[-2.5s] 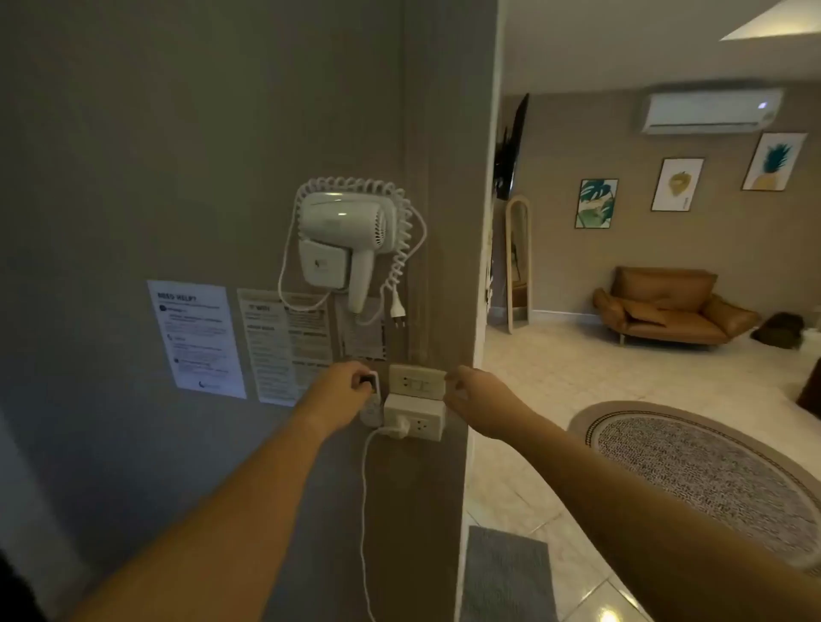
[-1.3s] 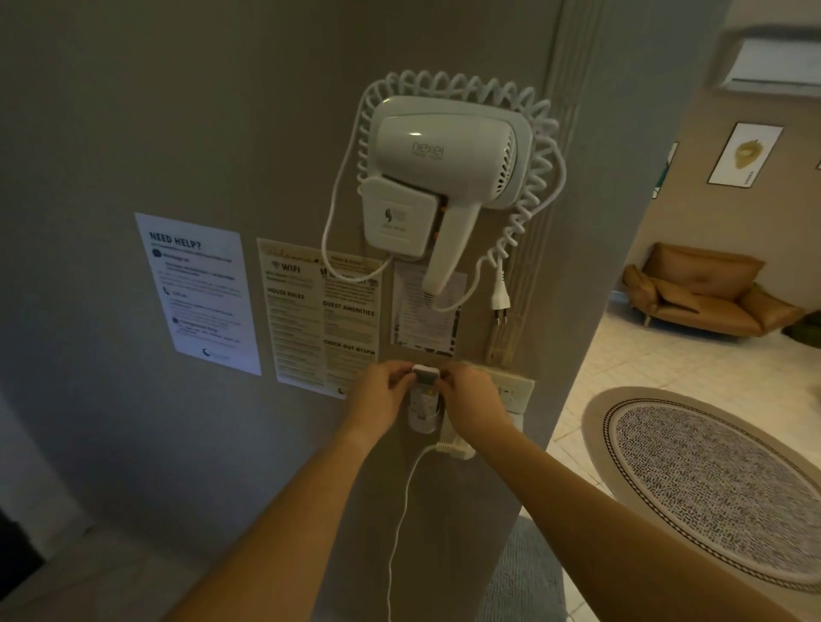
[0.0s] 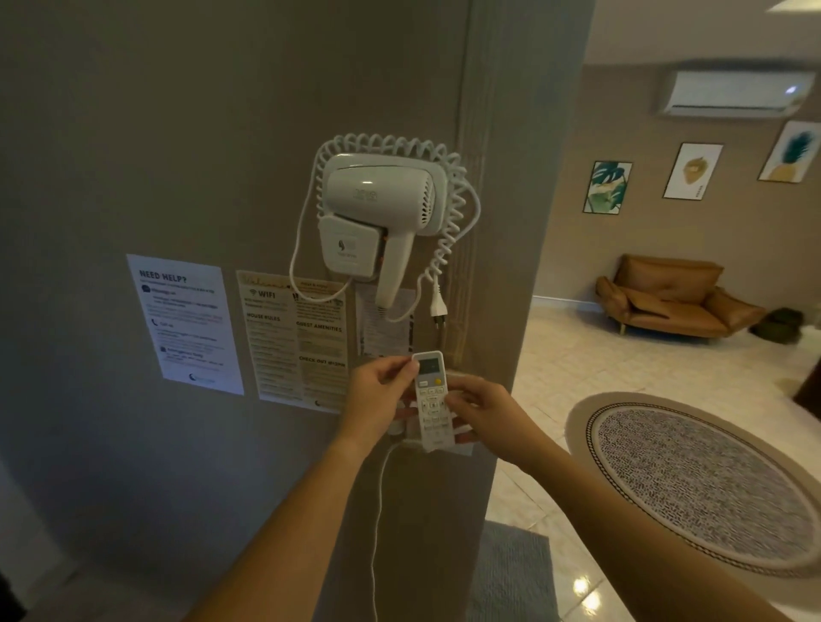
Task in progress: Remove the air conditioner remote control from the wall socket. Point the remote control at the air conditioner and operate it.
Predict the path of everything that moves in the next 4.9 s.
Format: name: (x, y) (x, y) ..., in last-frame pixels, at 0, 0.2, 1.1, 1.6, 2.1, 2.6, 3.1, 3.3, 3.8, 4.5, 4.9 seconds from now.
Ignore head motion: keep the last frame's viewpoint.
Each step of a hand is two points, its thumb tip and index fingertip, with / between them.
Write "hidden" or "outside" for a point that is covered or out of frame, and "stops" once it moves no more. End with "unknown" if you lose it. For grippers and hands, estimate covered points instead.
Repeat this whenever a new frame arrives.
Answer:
white air conditioner remote control: (434, 400) (477, 400) outside outside outside outside outside outside outside outside outside
left hand: (412, 365)/(418, 364) (457, 368)/(459, 361) outside outside outside outside outside outside outside outside outside
right hand: (449, 395)/(429, 381) (495, 398)/(481, 393) outside outside outside outside outside outside outside outside outside

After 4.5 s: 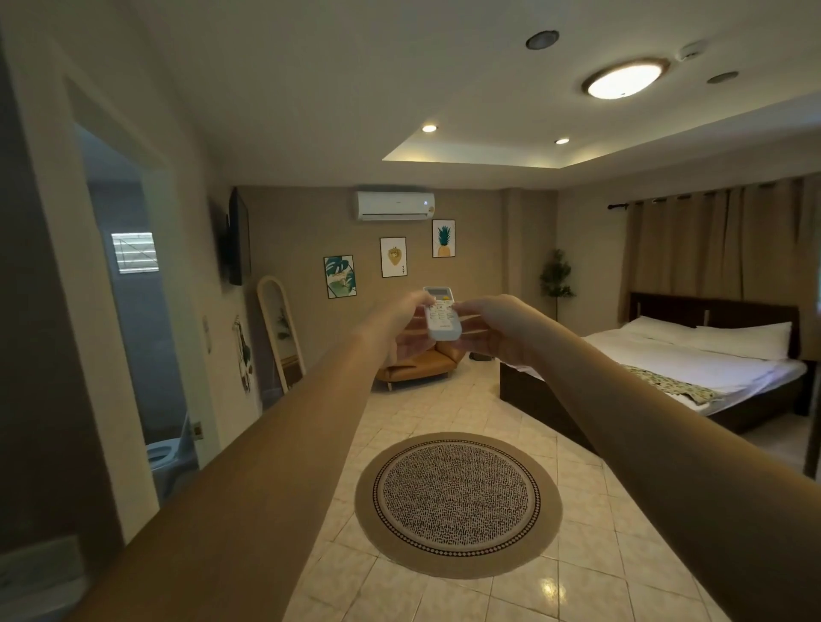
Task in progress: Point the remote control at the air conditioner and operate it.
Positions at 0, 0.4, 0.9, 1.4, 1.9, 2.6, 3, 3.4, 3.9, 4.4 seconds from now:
white air conditioner remote control: (441, 313) (442, 312) (440, 315) (440, 322) (446, 328) (450, 334) (453, 337) (451, 344) (426, 363) (324, 383)
left hand: (436, 302)/(435, 318) (436, 303)/(434, 317) (434, 304)/(432, 318) (431, 311)/(433, 322) (435, 323)/(436, 317) (437, 332)/(441, 317) (440, 336)/(445, 322) (437, 342)/(439, 327) (409, 361)/(413, 341) (306, 383)/(310, 360)
right hand: (451, 311)/(448, 319) (450, 311)/(449, 318) (448, 315)/(447, 322) (448, 320)/(448, 329) (459, 326)/(453, 323) (467, 335)/(456, 327) (470, 338)/(459, 330) (467, 348)/(456, 338) (445, 365)/(432, 356) (347, 385)/(333, 374)

